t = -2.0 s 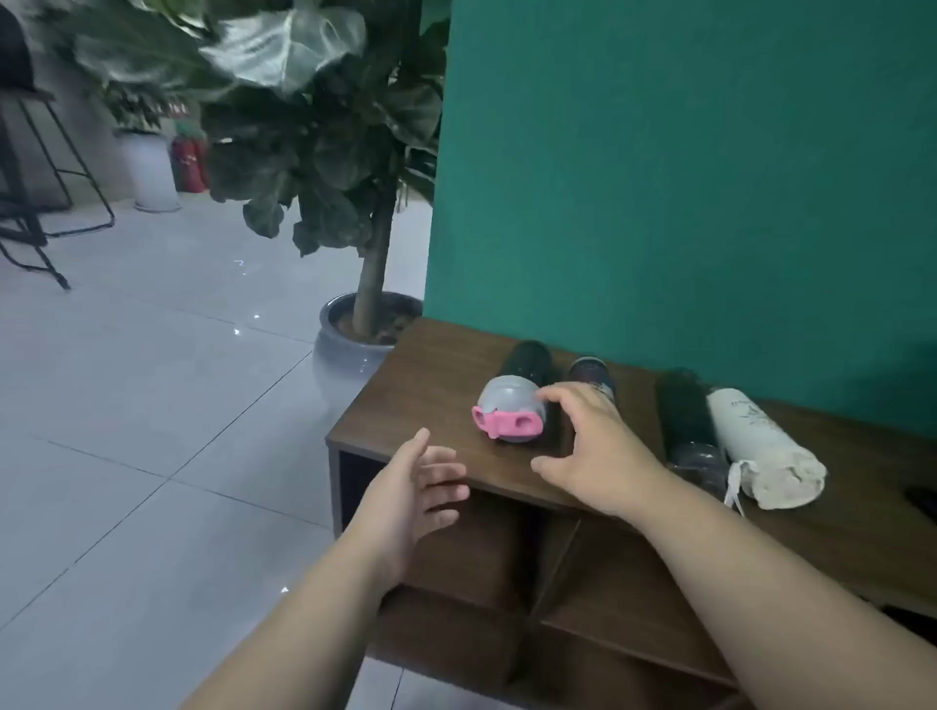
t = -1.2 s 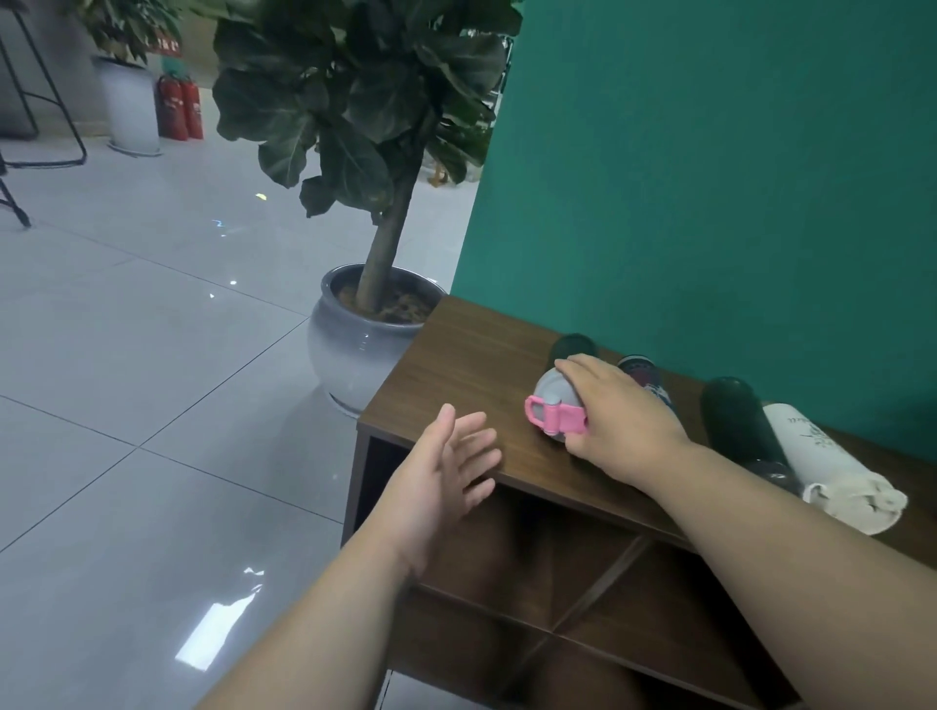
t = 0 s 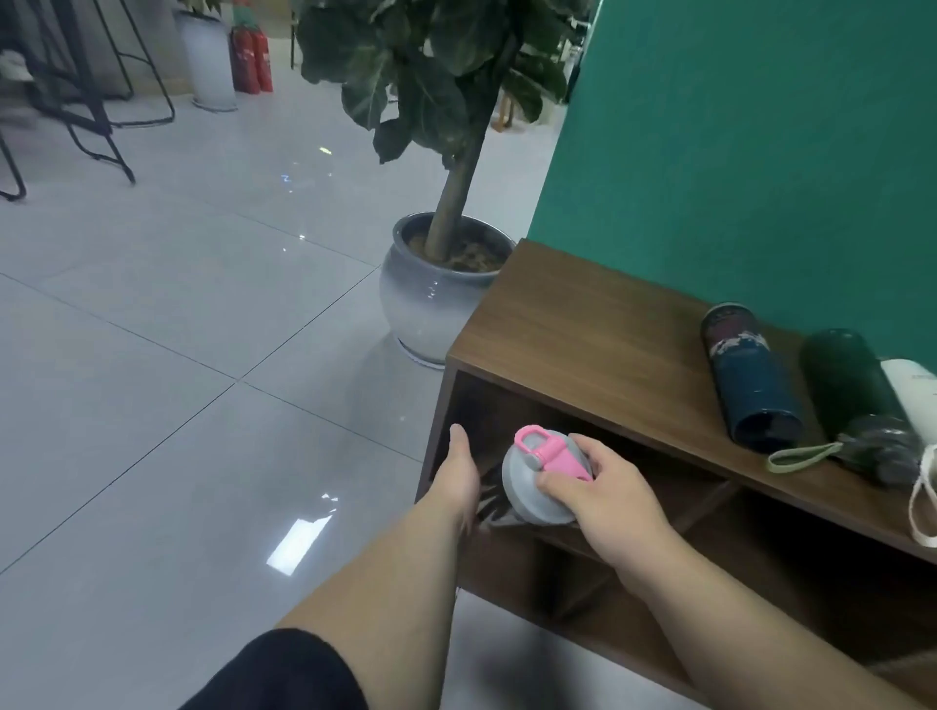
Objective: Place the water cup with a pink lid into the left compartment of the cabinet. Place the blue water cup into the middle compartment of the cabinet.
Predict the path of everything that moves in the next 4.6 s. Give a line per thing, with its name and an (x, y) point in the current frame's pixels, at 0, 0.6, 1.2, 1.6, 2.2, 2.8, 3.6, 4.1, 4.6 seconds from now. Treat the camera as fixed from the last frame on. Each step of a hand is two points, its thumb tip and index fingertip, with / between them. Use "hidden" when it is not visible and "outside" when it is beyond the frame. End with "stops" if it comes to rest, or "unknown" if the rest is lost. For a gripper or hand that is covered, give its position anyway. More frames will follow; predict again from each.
black shaker cup with gray and pink lid: (536, 480) (516, 444) (503, 440) (500, 436) (510, 437) stops
blue patterned thermos: (750, 376) (750, 376) (750, 376) (750, 376) (750, 376) (764, 361) (794, 535) (627, 523) (609, 489)
left hand: (462, 421)/(508, 470) (467, 408)/(483, 443) (470, 399)/(479, 429) (471, 396)/(477, 428) (551, 443)/(551, 475) (616, 445)/(657, 462) (558, 447)/(595, 450) (528, 466)/(558, 509) (529, 461)/(572, 484)
right hand: (542, 484)/(546, 461) (514, 422)/(525, 442) (507, 400)/(519, 402) (501, 401)/(511, 411) (592, 515)/(585, 479) (733, 403)/(791, 373) (839, 611)/(857, 546) (658, 535)/(686, 495) (616, 474)/(651, 464)

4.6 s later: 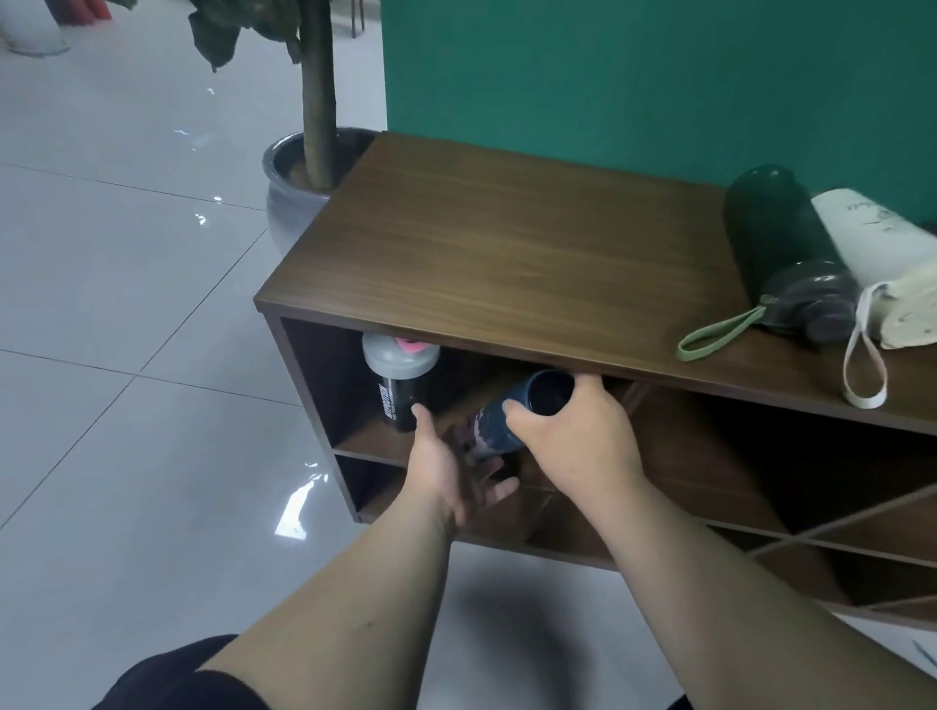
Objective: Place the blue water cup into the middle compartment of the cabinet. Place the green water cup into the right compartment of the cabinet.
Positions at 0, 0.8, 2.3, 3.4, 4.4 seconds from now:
blue patterned thermos: (512, 416) (509, 398) (540, 403) stops
dark green bottle with green strap: (788, 252) (788, 252) (788, 252) (732, 274) (723, 515)
left hand: (421, 403)/(485, 415) (434, 381)/(506, 394) (689, 401)/(693, 403) (676, 251)/(712, 252) (628, 453)/(649, 485)
right hand: (507, 400)/(554, 377) (508, 372)/(531, 407) (850, 352)/(848, 300) (785, 353)/(788, 266) (882, 530)/(868, 481)

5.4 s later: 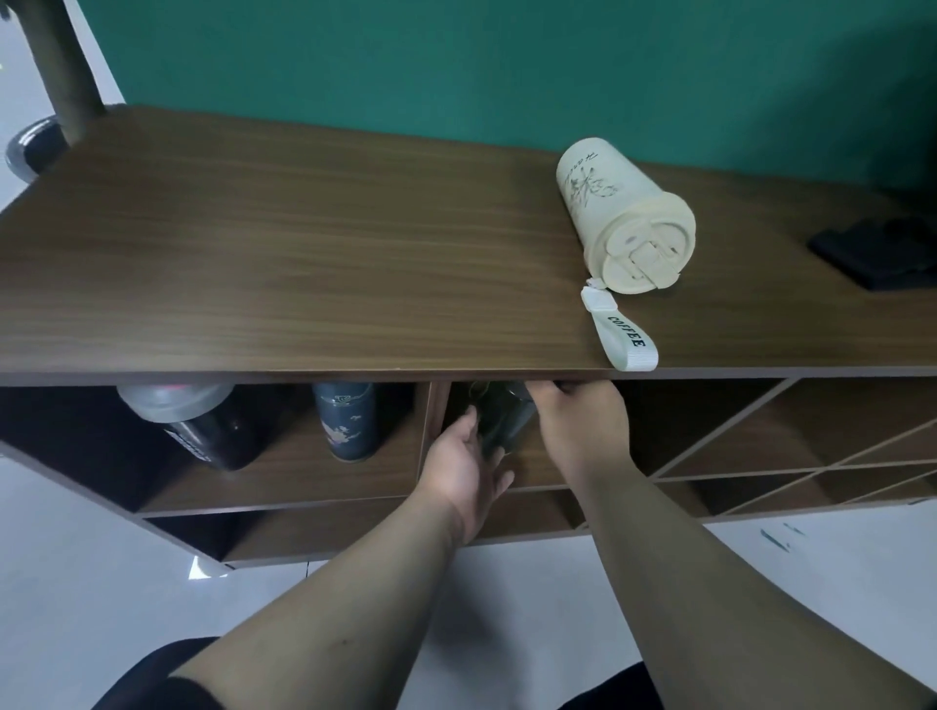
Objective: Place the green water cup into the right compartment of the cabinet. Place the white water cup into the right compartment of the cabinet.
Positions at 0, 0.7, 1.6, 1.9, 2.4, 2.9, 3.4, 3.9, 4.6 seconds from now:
white coffee tumbler with strap: (624, 215) (624, 215) (624, 215) (624, 215) (619, 192) (835, 369) (664, 510) (635, 427) (605, 414)
left hand: (467, 413)/(484, 408) (505, 419)/(485, 396) (538, 481)/(523, 432) (539, 383)/(565, 349) (550, 192)/(555, 184) (646, 308)/(636, 278) (583, 482)/(604, 501) (579, 429)/(607, 446) (575, 395)/(600, 413)
right hand: (530, 366)/(531, 381) (521, 365)/(523, 367) (561, 438)/(543, 438) (690, 277)/(695, 251) (592, 245)/(664, 183) (898, 390)/outside (706, 496)/(729, 486) (646, 402)/(666, 408) (622, 382)/(629, 401)

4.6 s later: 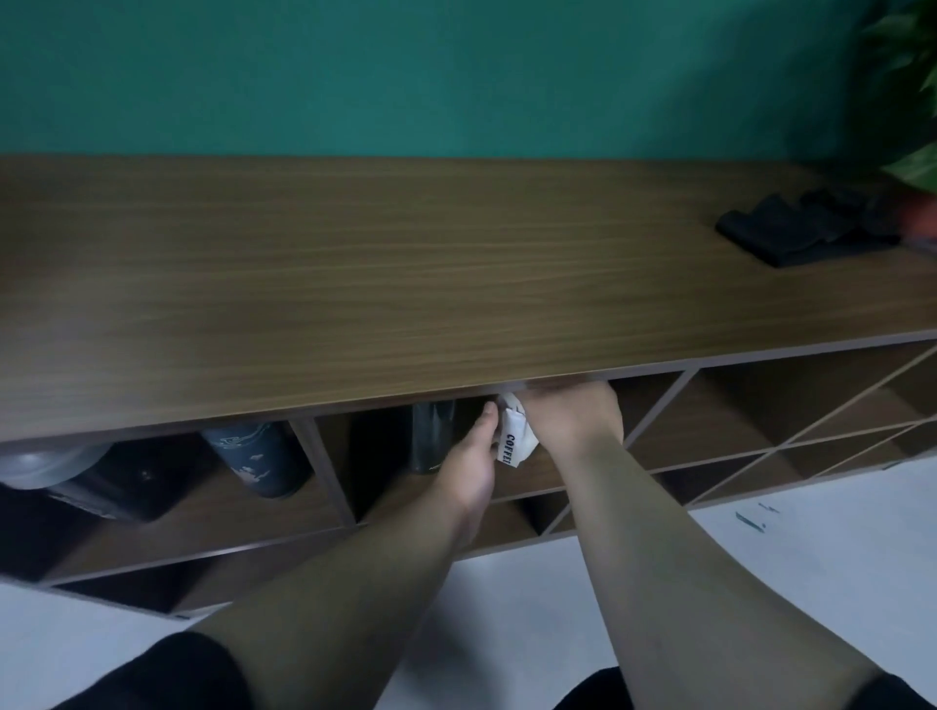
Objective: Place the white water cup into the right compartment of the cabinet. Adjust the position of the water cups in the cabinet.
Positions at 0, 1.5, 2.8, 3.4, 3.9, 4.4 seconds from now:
white coffee tumbler with strap: (517, 425) (540, 415) stops
left hand: (493, 406)/(522, 422) (512, 382)/(536, 392) (447, 445)/(465, 452) (390, 398)/(421, 399) unknown
right hand: (532, 389)/(538, 409) (599, 383)/(570, 366) (492, 454)/(484, 442) (451, 422)/(451, 399) (442, 405)/(442, 390) (435, 427)/(436, 401)

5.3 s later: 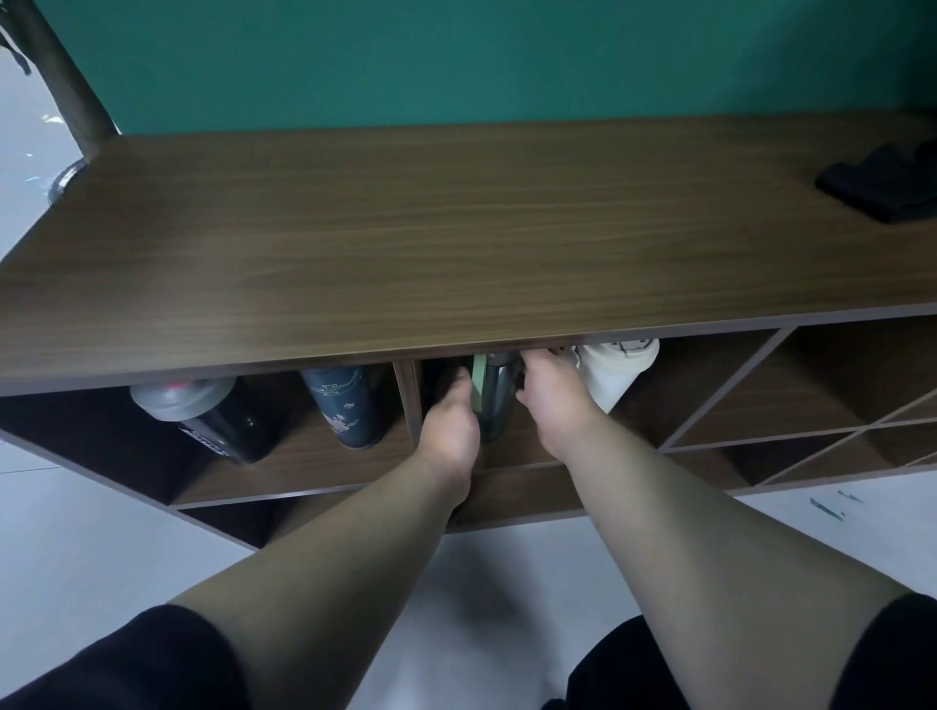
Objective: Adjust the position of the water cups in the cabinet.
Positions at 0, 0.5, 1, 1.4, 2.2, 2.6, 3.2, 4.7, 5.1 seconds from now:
left hand: (467, 361)/(480, 381) (476, 373)/(460, 381) (474, 381)/(463, 383) (480, 374)/(463, 377) (469, 407)/(472, 421) (376, 458)/(375, 447) (159, 439)/(131, 430) (134, 463)/(151, 394) (144, 456)/(149, 389)
right hand: (513, 335)/(506, 339) (503, 336)/(492, 342) (499, 337)/(485, 343) (510, 336)/(489, 349) (519, 407)/(517, 409) (458, 491)/(449, 481) (242, 458)/(257, 402) (176, 478)/(197, 388) (182, 478)/(205, 390)

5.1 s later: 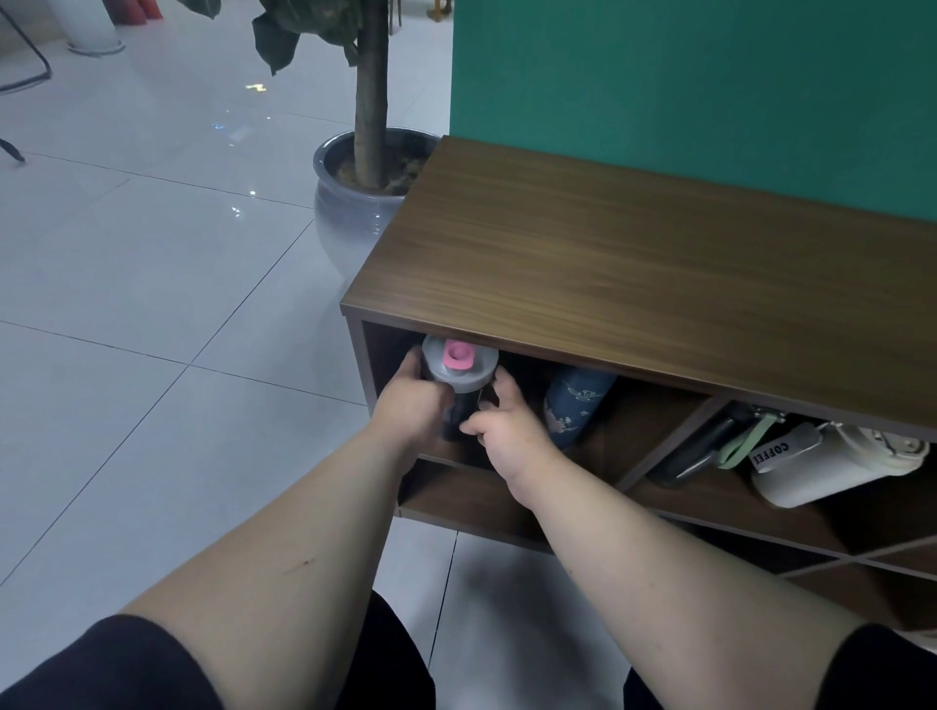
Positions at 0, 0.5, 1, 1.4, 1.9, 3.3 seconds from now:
left hand: (447, 405)/(453, 350) (449, 401)/(455, 350) (452, 467)/(461, 476) (534, 442)/(514, 393) (584, 443)/(582, 382) (582, 454)/(553, 386)
right hand: (462, 431)/(480, 363) (454, 436)/(477, 366) (493, 523)/(500, 481) (577, 456)/(609, 414) (594, 428)/(592, 384) (583, 424)/(595, 380)

